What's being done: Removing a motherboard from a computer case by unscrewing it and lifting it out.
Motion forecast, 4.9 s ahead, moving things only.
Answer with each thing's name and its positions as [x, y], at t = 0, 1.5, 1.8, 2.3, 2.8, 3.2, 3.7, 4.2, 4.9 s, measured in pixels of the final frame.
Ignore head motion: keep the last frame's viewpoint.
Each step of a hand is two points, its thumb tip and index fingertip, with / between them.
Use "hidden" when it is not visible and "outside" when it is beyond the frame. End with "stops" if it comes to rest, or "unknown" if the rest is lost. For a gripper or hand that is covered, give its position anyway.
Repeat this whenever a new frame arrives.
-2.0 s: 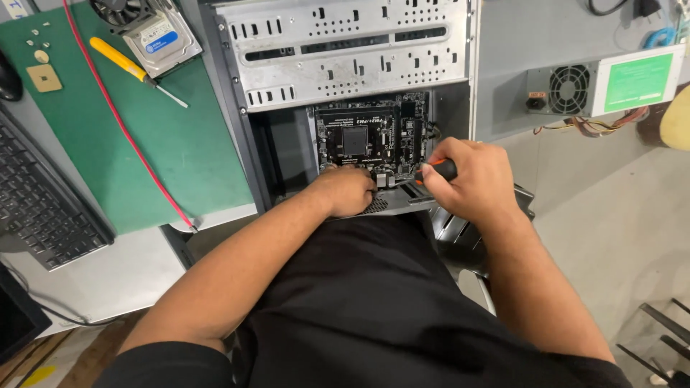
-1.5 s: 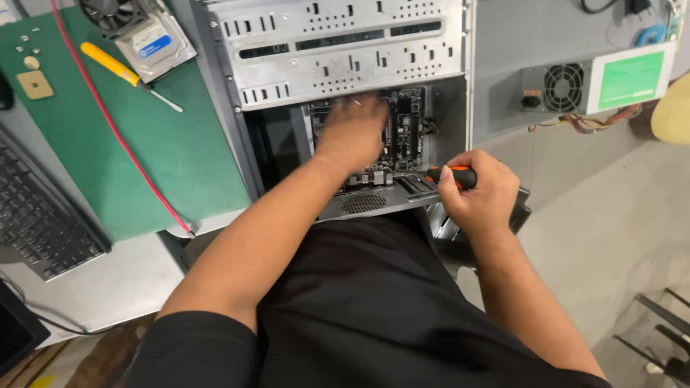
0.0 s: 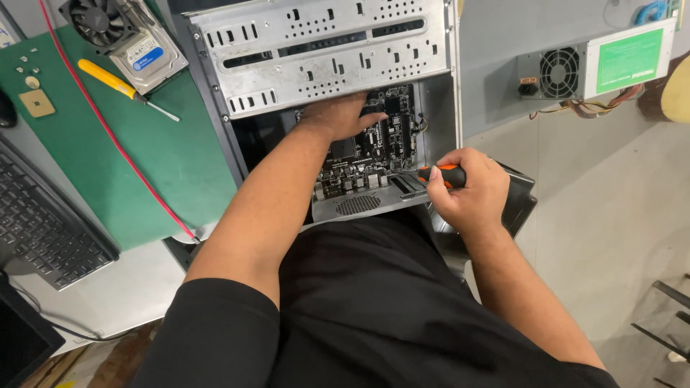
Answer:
black and orange screwdriver: [437, 175] [427, 178] [425, 186] [421, 183] [430, 180] [421, 181] [429, 179] [421, 179] [421, 178]
left hand: [383, 115]/[362, 113] [380, 130]/[362, 107] [379, 134]/[361, 112] [379, 141]/[359, 123] stops
right hand: [431, 167]/[441, 168] [423, 176]/[434, 170] [422, 193]/[433, 170] [415, 191]/[426, 165] [427, 181]/[440, 151] [417, 196]/[422, 164] [416, 183]/[430, 159] [420, 191]/[417, 166] [419, 193]/[429, 157]

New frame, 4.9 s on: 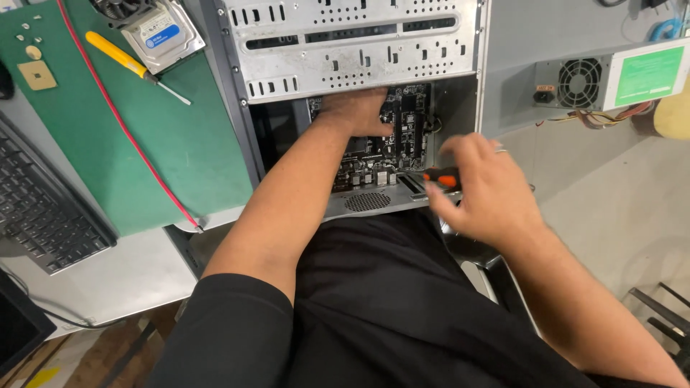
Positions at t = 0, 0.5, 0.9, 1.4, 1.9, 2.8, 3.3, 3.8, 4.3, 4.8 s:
black and orange screwdriver: [436, 177] [443, 180] [436, 187] [439, 183] [438, 178] [438, 181] [424, 190] [427, 190] [425, 187] [430, 177]
left hand: [392, 137]/[373, 120] [393, 139]/[374, 118] [394, 138]/[373, 120] [395, 138]/[372, 119] [396, 140]/[374, 118] [393, 137]/[375, 113] [399, 105]/[373, 103] [360, 77]/[342, 82] [332, 84]/[322, 91] [320, 107]/[315, 109]
right hand: [432, 192]/[444, 156] [433, 185]/[446, 152] [436, 205]/[436, 170] [442, 199]/[449, 163] [438, 192]/[448, 164] [423, 182]/[429, 171] [405, 195]/[409, 179] [406, 201]/[415, 184] [405, 195]/[415, 180] [415, 180]/[431, 160]

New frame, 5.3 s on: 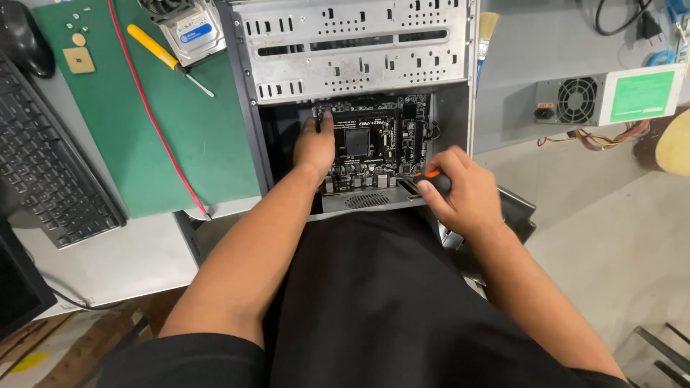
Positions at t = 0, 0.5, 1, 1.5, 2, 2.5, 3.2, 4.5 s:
black and orange screwdriver: [430, 181] [431, 180] [421, 189] [424, 184] [429, 178] [421, 187] [429, 179] [441, 193]
left hand: [334, 113]/[318, 125] [334, 118]/[324, 135] [335, 119]/[328, 138] stops
right hand: [418, 183]/[429, 170] [421, 183]/[434, 176] [422, 196]/[429, 179] [426, 195]/[427, 171] [431, 195]/[433, 156] [425, 208]/[427, 179] [426, 187]/[443, 178] [437, 189]/[438, 182]

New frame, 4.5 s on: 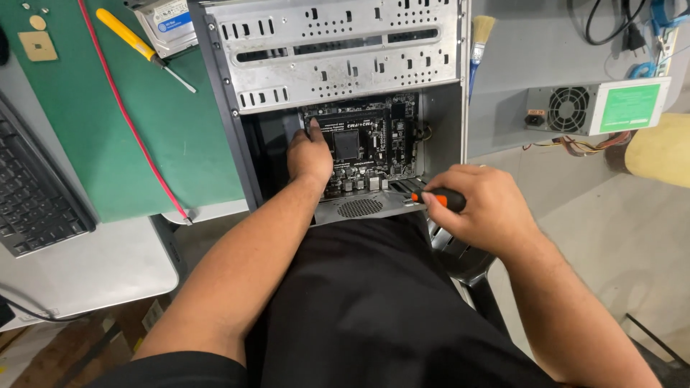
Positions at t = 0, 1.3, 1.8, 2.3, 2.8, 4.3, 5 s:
black and orange screwdriver: [431, 198] [408, 197] [415, 198] [405, 166] [428, 185] [443, 183] [435, 188]
right hand: [428, 195]/[429, 187] [400, 194]/[407, 189] [405, 196]/[411, 191] [400, 162]/[404, 166] [420, 187]/[420, 181] [441, 177]/[444, 177] [434, 178]/[435, 181]

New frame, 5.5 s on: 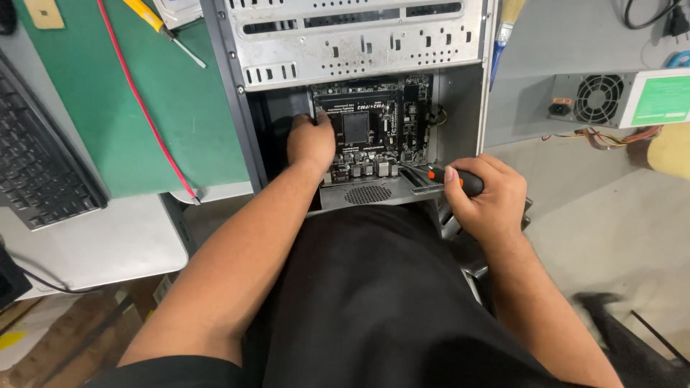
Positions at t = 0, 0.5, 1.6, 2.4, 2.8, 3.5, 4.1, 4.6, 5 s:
black and orange screwdriver: [446, 178] [421, 188] [440, 175] [434, 189] [434, 183] [444, 177] [439, 181] [441, 179] [440, 175]
left hand: [331, 113]/[321, 122] [329, 115]/[318, 122] [320, 117]/[328, 128] [323, 115]/[325, 123] [325, 116]/[329, 123] [326, 118]/[335, 133] stops
right hand: [449, 167]/[448, 171] [425, 188]/[422, 179] [439, 165]/[443, 167] [433, 200]/[432, 182] [433, 193]/[440, 179] [438, 184]/[448, 163] [437, 185]/[444, 174] [439, 191]/[449, 167] [448, 197]/[444, 167]

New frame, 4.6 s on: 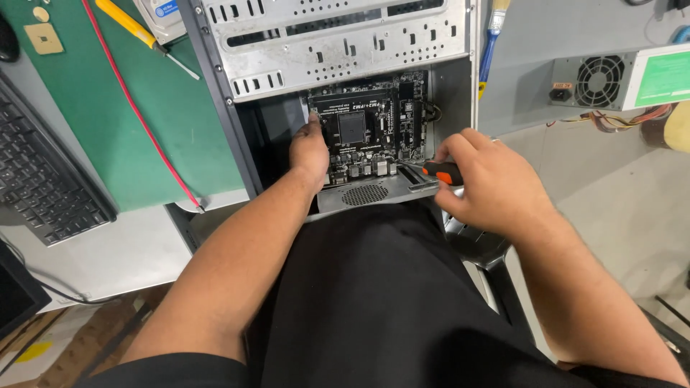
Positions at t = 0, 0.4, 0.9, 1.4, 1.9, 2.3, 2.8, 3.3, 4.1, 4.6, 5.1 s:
black and orange screwdriver: [437, 171] [436, 168] [432, 178] [427, 177] [437, 176] [435, 177] [434, 179] [432, 174] [459, 157] [475, 154] [469, 151]
left hand: [315, 115]/[327, 129] [319, 115]/[328, 130] [317, 113]/[331, 128] [312, 109]/[316, 119] [314, 106]/[317, 118] [315, 112]/[316, 117] [315, 112]/[317, 118] [313, 115]/[315, 116] [305, 110]/[320, 115] [304, 108]/[322, 117] [311, 114]/[312, 125]
right hand: [436, 184]/[445, 159] [445, 190]/[440, 159] [430, 202]/[439, 173] [418, 187]/[431, 174] [426, 177]/[443, 171] [433, 191]/[436, 167] [438, 199]/[438, 168] [434, 193]/[438, 168] [455, 155]/[465, 150] [478, 145]/[482, 147] [475, 129]/[474, 143]

